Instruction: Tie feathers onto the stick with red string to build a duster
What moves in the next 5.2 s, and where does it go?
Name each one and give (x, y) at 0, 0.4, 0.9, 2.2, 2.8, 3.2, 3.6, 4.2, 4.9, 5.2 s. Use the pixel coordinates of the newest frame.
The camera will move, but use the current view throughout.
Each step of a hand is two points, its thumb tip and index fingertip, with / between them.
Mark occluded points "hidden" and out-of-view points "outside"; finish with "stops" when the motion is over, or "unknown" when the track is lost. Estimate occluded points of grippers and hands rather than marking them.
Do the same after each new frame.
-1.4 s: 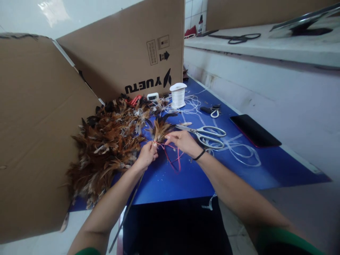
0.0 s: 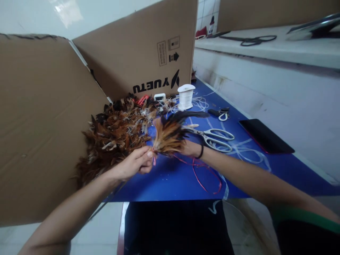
stick with tied feathers: (153, 151) (150, 143) (161, 143) (165, 141) (166, 143) (167, 143) (167, 144) (165, 147) (165, 147) (163, 143)
red string: (197, 171) (198, 176) (199, 178) (196, 176) (193, 177) (193, 178) (193, 178) (192, 181) (189, 177) (184, 182)
left hand: (154, 153)/(153, 161) (153, 143)/(148, 150) (167, 142)/(162, 146) (165, 140)/(165, 140) (164, 140)/(165, 140) (166, 141)/(167, 141) (168, 140)/(168, 141) (169, 142)/(165, 141) (167, 144)/(165, 145) (164, 143)/(165, 144)
right hand: (161, 146)/(165, 150) (164, 149)/(164, 152) (167, 144)/(169, 148) (168, 141)/(170, 146) (167, 141)/(171, 145) (168, 142)/(173, 147) (168, 144)/(175, 148) (177, 140)/(174, 145) (160, 137)/(159, 144) (151, 163)/(155, 167)

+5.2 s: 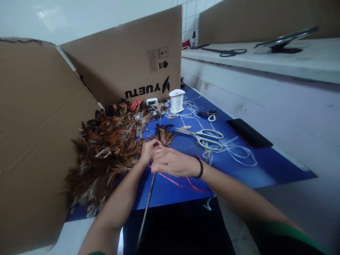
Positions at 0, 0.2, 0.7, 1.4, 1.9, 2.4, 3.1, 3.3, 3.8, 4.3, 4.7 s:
red string: (183, 184) (176, 205) (174, 204) (173, 205) (174, 210) (175, 211) (175, 212) (175, 210) (175, 210) (176, 206) (175, 202)
left hand: (160, 146)/(161, 147) (162, 146)/(161, 147) (161, 146)/(158, 147) (162, 148)/(161, 148) (161, 147)/(164, 147) (161, 148)/(164, 145) (160, 148)/(163, 145) (160, 147)/(163, 143) (160, 148)/(162, 144) (159, 145)/(157, 143) (158, 145)/(155, 143)
right hand: (151, 168)/(154, 171) (165, 141)/(160, 140) (164, 145)/(164, 147) (165, 143)/(161, 143) (166, 144)/(162, 144) (164, 144)/(162, 145) (164, 144)/(162, 145) (165, 143)/(162, 143) (165, 144)/(163, 144) (165, 144)/(164, 146) (165, 145)/(164, 146)

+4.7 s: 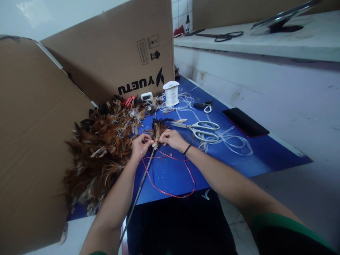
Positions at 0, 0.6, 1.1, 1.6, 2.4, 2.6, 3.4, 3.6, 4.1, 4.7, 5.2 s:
red string: (173, 196) (173, 196) (172, 195) (171, 195) (173, 197) (174, 196) (176, 192) (176, 196) (179, 204) (177, 199) (177, 199)
left hand: (153, 141)/(151, 139) (150, 143)/(152, 140) (152, 140)/(150, 142) (154, 139)/(150, 140) (158, 141)/(159, 142) (158, 141)/(159, 142) (155, 141)/(152, 142) (156, 142)/(151, 143) (154, 142)/(154, 142) (155, 140)/(156, 140) (154, 140)/(155, 139)
right hand: (160, 140)/(160, 142) (164, 138)/(164, 141) (163, 138)/(164, 140) (162, 138)/(162, 140) (160, 140)/(159, 142) (161, 135)/(162, 138) (162, 141)/(164, 146) (161, 149)/(165, 154) (159, 139)/(154, 138) (159, 139)/(156, 134) (160, 138)/(157, 132)

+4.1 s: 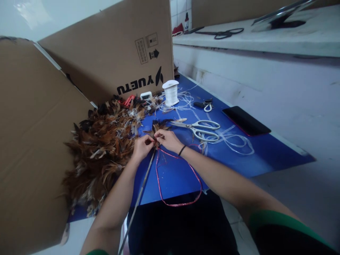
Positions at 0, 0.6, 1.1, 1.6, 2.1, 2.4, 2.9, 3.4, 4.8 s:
stick with tied feathers: (156, 145) (157, 144) (157, 145) (158, 145) (157, 145) (157, 145) (158, 144) (158, 144) (144, 136)
red string: (180, 205) (178, 199) (178, 200) (178, 201) (178, 200) (178, 199) (179, 194) (179, 193) (174, 186)
left hand: (154, 142)/(154, 142) (155, 140)/(156, 140) (154, 140)/(155, 139) (155, 140)/(156, 139) (155, 140)/(153, 137) (155, 140)/(152, 136) (154, 141)/(153, 137) (152, 142)/(153, 138) (138, 131)/(141, 132)
right hand: (159, 139)/(154, 138) (159, 139)/(156, 134) (160, 138)/(157, 132) (158, 139)/(156, 140) (158, 138)/(157, 140) (159, 139)/(158, 140) (163, 137)/(163, 139) (165, 138)/(165, 140) unknown

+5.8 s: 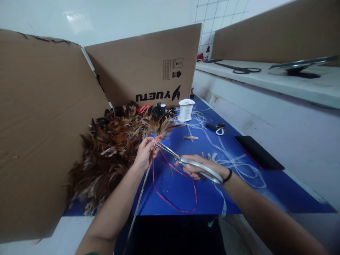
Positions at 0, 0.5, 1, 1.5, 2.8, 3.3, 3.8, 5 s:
stick with tied feathers: (155, 143) (157, 143) (158, 144) (156, 142) (151, 136) (149, 136) (146, 136) (119, 119)
large silver scissors: (186, 161) (183, 159) (181, 158) (194, 158) (214, 142) (212, 141) (219, 145) (219, 145)
left hand: (157, 140)/(153, 141) (159, 141)/(155, 142) (161, 142)/(156, 144) (156, 143)/(153, 140) (152, 140)/(145, 134) (151, 139)/(145, 136) (148, 137)/(147, 135) (119, 124)/(124, 124)
right hand: (185, 168)/(180, 166) (183, 164)/(177, 164) (176, 161)/(175, 165) (190, 167)/(188, 160) (213, 144)/(215, 142) (210, 143)/(209, 141) (157, 174)/(156, 176) (161, 163)/(157, 164)

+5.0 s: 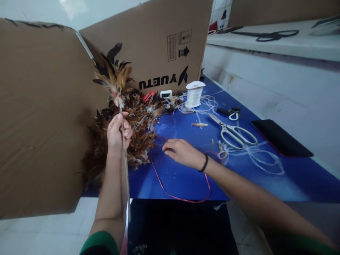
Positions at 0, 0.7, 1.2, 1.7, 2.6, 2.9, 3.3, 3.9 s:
stick with tied feathers: (121, 108) (124, 114) (143, 121) (161, 127) (161, 134) (160, 134) stops
small brown feather tuft: hidden (151, 144) (168, 121) (169, 120) (164, 124) (164, 123) (162, 123) (160, 123)
left hand: (121, 113)/(126, 113) (126, 122)/(130, 121) (146, 127)/(148, 125) (164, 134)/(162, 132) (164, 134)/(160, 131) (164, 133)/(160, 131) (163, 132)/(158, 132) (160, 130)/(156, 134)
right hand: (167, 151)/(163, 153) (155, 150)/(157, 149) (165, 132)/(165, 132) (167, 128)/(169, 130) (162, 132)/(164, 132) (162, 132)/(163, 133) (161, 133)/(162, 133) (160, 134)/(161, 135)

